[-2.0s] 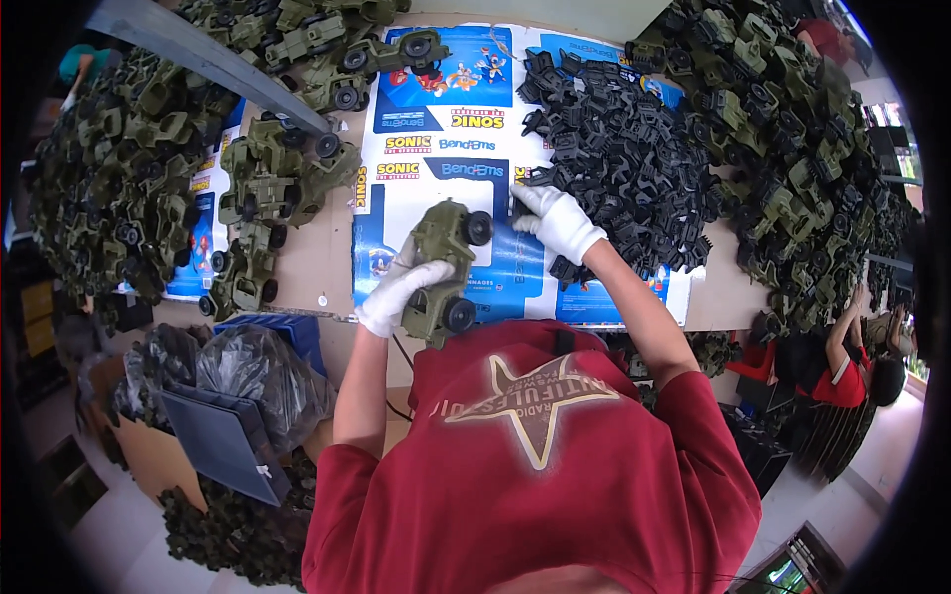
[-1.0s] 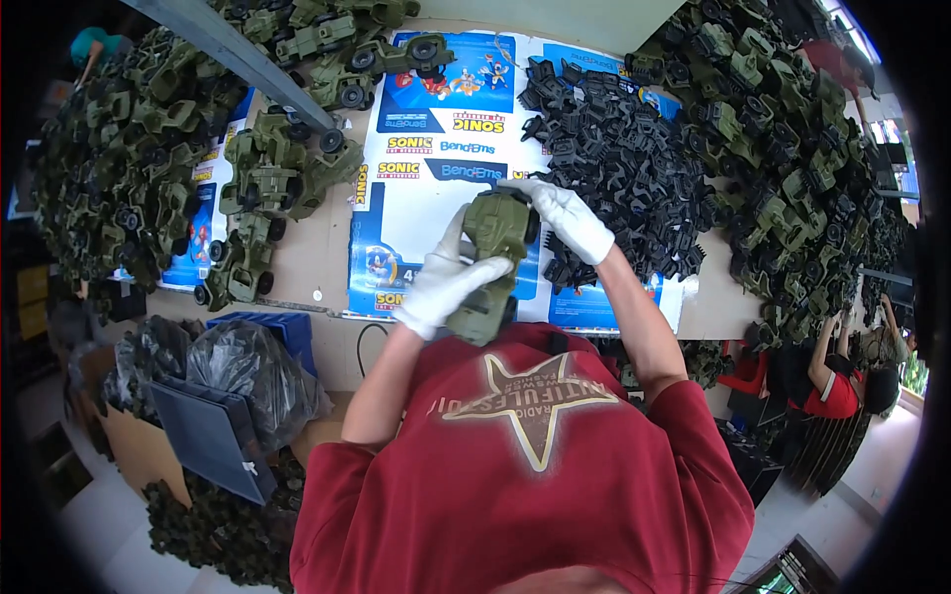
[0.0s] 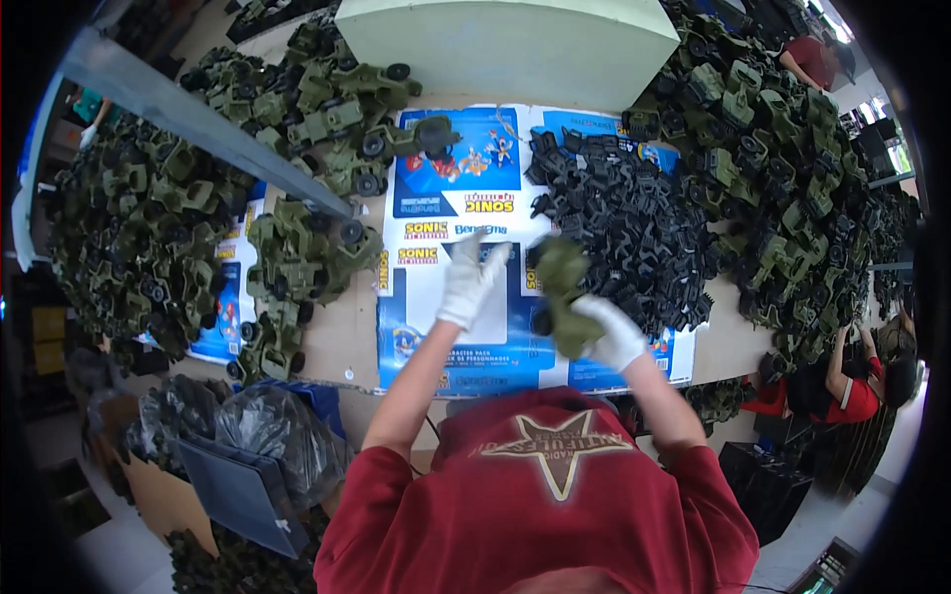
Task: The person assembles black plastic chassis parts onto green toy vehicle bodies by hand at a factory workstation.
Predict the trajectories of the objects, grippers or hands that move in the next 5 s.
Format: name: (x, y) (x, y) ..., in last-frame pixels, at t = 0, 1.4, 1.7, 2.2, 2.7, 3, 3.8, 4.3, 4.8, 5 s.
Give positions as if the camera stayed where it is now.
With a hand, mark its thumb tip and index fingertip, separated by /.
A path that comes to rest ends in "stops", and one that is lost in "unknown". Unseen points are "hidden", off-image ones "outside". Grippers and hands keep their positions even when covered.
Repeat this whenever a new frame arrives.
green toy jeep: (413, 141) (452, 324) (444, 349) (472, 362) (481, 362) (512, 356) (577, 295) hidden hidden hidden
green toy jeep: (285, 272) (285, 272) (285, 272) (285, 272) (285, 272) (285, 272) (285, 272) (319, 298) (418, 321) (418, 319)
green toy jeep: hidden hidden hidden hidden hidden hidden hidden (358, 274) (485, 261) (485, 261)
black plastic grille part: hidden (514, 284) (508, 301) (492, 295) (500, 293) (500, 291) hidden hidden hidden hidden
black plastic grille part: hidden hidden hidden hidden hidden hidden hidden hidden (529, 293) (486, 319)
left hand: (497, 249)/(476, 227) (474, 319)/(424, 279) (463, 346)/(421, 303) (490, 352)/(472, 315) (499, 346)/(484, 307) (508, 318)/(484, 286) (400, 271)/(367, 255) (350, 307)/(298, 301) (425, 344)/(384, 331) (427, 311)/(379, 290)
right hand: (593, 296)/(578, 291) (493, 293)/(526, 279) (518, 299)/(511, 280) (509, 300)/(490, 287) (518, 293)/(497, 285) (512, 278)/(499, 280) (602, 272)/(583, 263) (569, 232)/(588, 208) (513, 283)/(510, 264) (495, 320)/(491, 306)

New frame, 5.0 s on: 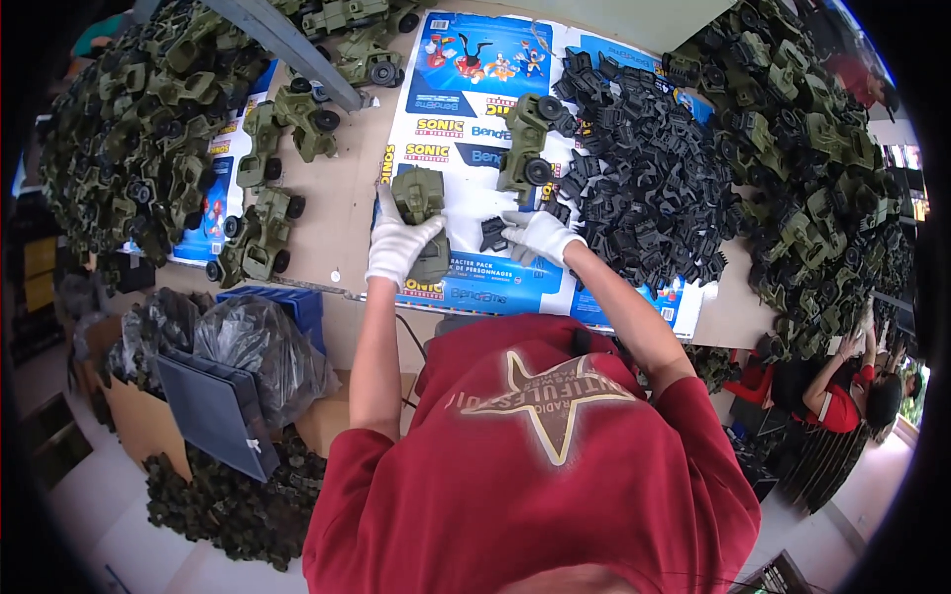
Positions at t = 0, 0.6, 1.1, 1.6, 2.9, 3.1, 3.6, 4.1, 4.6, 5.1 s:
green toy jeep: (422, 223) (436, 265) (485, 282) (512, 261) hidden hidden hidden hidden hidden hidden
green toy jeep: (306, 120) (306, 120) (306, 120) (306, 120) (289, 118) (302, 128) (452, 211) (462, 259) (509, 289) (537, 272)
black plastic grille part: (495, 233) (498, 223) (513, 204) (528, 185) hidden hidden hidden hidden hidden hidden
black plastic grille part: hidden hidden hidden hidden (553, 215) (553, 215) (551, 229) (545, 226) (535, 210) (541, 193)
left hand: (433, 215)/(384, 188) (448, 264)/(431, 216) (500, 281)/(490, 219) (530, 263)/(515, 210) (327, 127)/(281, 136) (338, 139)/(302, 152) (465, 246)/(415, 200) (470, 254)/(456, 218) (516, 281)/(511, 229) (536, 243)/(505, 195)
right hand: (505, 234)/(502, 221) (504, 235)/(492, 200) (535, 216)/(509, 197) (547, 183)/(520, 182) (836, 197)/(821, 183) (613, 182)/(611, 175) (555, 236)/(556, 221) (537, 249)/(541, 211) (559, 226)/(535, 202) (560, 192)/(531, 190)

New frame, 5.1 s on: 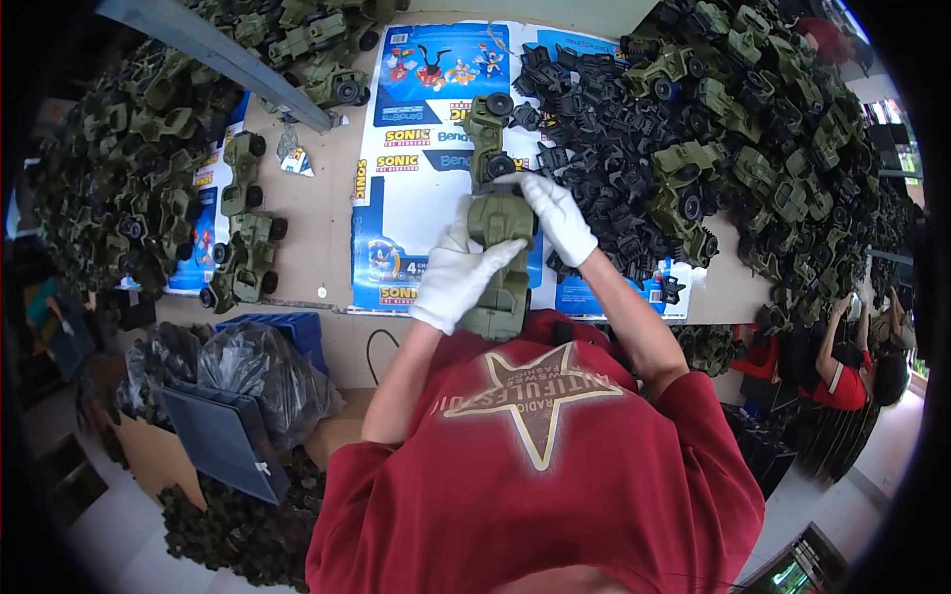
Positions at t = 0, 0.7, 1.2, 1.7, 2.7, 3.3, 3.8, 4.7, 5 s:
green toy jeep: (490, 140) (490, 140) (471, 96) (424, 202) (463, 269) (487, 260) (822, 115) hidden hidden
green toy jeep: (499, 261) (566, 207) hidden hidden hidden hidden hidden hidden hidden
black plastic grille part: hidden hidden (544, 160) (506, 211) (498, 204) (489, 199) hidden hidden hidden
green toy jeep: (685, 178) (685, 178) (685, 178) (685, 178) (685, 178) (685, 178) (685, 178) (685, 178) (659, 160)
left hand: (504, 236)/(469, 194) (468, 180)/(475, 178) (475, 137)/(448, 109) (427, 237)/(397, 187) (483, 260)/(478, 207) (489, 247)/(483, 186) (440, 190)/(445, 192) (473, 217)/(473, 220) (475, 229)/(473, 232)
right hand: (523, 183)/(496, 186) (587, 172)/(605, 147) (565, 164)/(570, 156) (511, 239)/(513, 226) (523, 219)/(499, 198) (482, 250)/(495, 188) (844, 156)/(825, 148) (827, 184)/(847, 168) (673, 160)/(668, 152)

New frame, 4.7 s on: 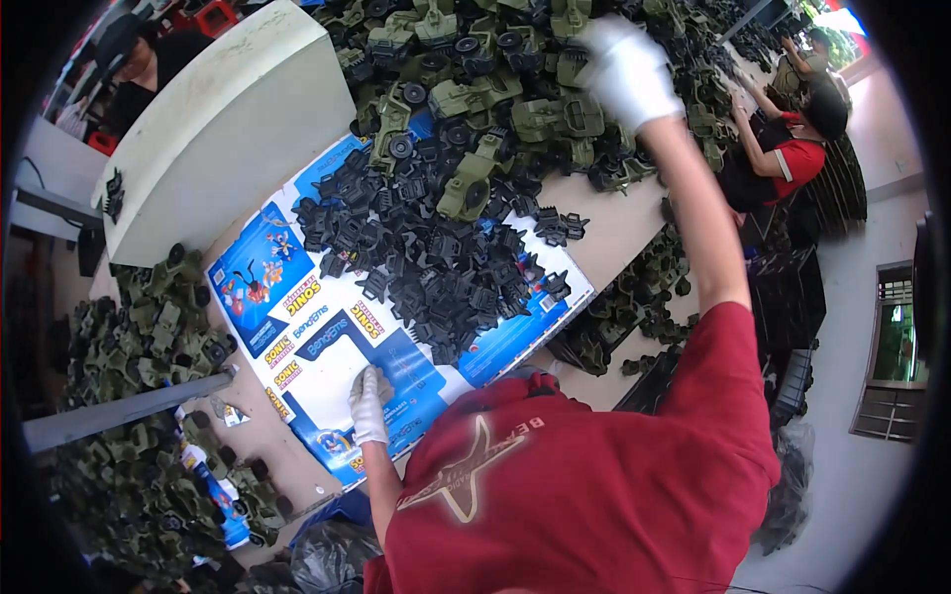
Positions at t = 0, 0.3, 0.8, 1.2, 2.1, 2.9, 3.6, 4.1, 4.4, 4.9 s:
green toy jeep: (471, 178) (456, 201) (466, 191) hidden hidden hidden hidden hidden hidden hidden
green toy jeep: hidden hidden hidden hidden hidden hidden hidden (686, 187) (681, 195) (686, 149)
bunch of green toy jeeps: (513, 89) (513, 89) (513, 89) (513, 89) (608, 18) (594, 84) (624, 60) (664, 52) (648, 37) (648, 37)
left hand: (368, 368)/(373, 365) (377, 374)/(382, 373) (378, 371)/(383, 373) (374, 364)/(374, 365) (619, 36)/outside (539, 199)/(544, 114) (599, 125)/(600, 76) (604, 111)/(606, 73) (537, 240)/(530, 194) (533, 163)/(511, 122)
right hand: (603, 67)/(607, 31) (470, 186)/(461, 183) (507, 172)/(493, 162) (663, 22)/(686, 5) (656, 6)/(696, 11) (633, 184)/(677, 176) (646, 89)/(660, 76) (693, 98)/(694, 91) (676, 229)/(696, 208) (693, 172)/(684, 170)

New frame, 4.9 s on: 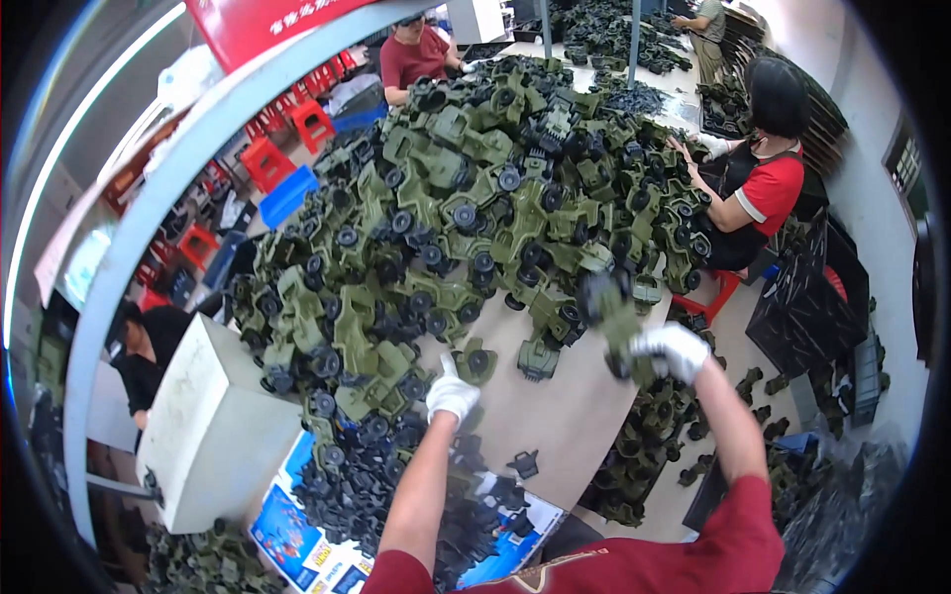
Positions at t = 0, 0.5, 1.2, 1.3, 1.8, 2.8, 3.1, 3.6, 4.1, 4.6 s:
green toy jeep: (615, 319) (521, 334) hidden hidden hidden hidden hidden hidden hidden hidden
green toy jeep: (428, 461) (428, 461) (428, 461) (428, 461) (428, 461) (428, 461) (428, 461) (478, 422) hidden hidden
green toy jeep: hidden hidden hidden hidden hidden hidden (332, 425) (332, 425) (316, 411) (423, 362)
left hand: (473, 390)/(440, 351) (502, 359)/(469, 323) (505, 475)/(497, 463) (520, 446)/(501, 431) (566, 366)/(533, 328) (472, 586)/(463, 572) outside outside (340, 439)/(312, 433) (403, 487)/(359, 468)
right hand: (640, 331)/(633, 325) (539, 353)/(522, 331) (552, 315)/(599, 295) (560, 304)/(599, 285) (571, 169)/(613, 144) (484, 493)/(476, 484) (491, 542)/(488, 517) (500, 422)/(505, 390) (437, 391)/(436, 384) (417, 349)/(412, 340)

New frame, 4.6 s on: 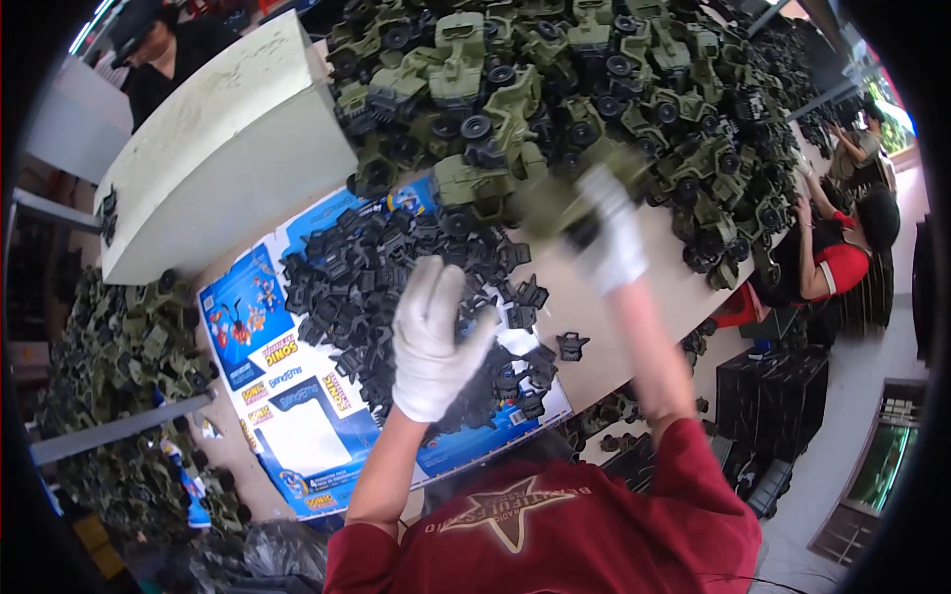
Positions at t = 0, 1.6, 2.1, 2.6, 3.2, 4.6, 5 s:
green toy jeep: (483, 183) (492, 210) (606, 165) hidden hidden hidden hidden
bunch of green toy jeeps: hidden hidden hidden hidden (155, 377) (161, 351) (164, 342)
left hand: (487, 318)/(460, 272) (469, 242)/(457, 196) (586, 261)/(554, 163) (510, 352)/(503, 314) (371, 465)/(365, 453) (178, 386)/(176, 390) (165, 356)/(172, 337)
right hand: (601, 182)/(580, 167) (708, 109)/(712, 105) (651, 156)/(618, 133) (685, 120)/(675, 118) (388, 391)/(385, 381) (152, 316)/(137, 285) (167, 314)/(160, 286)

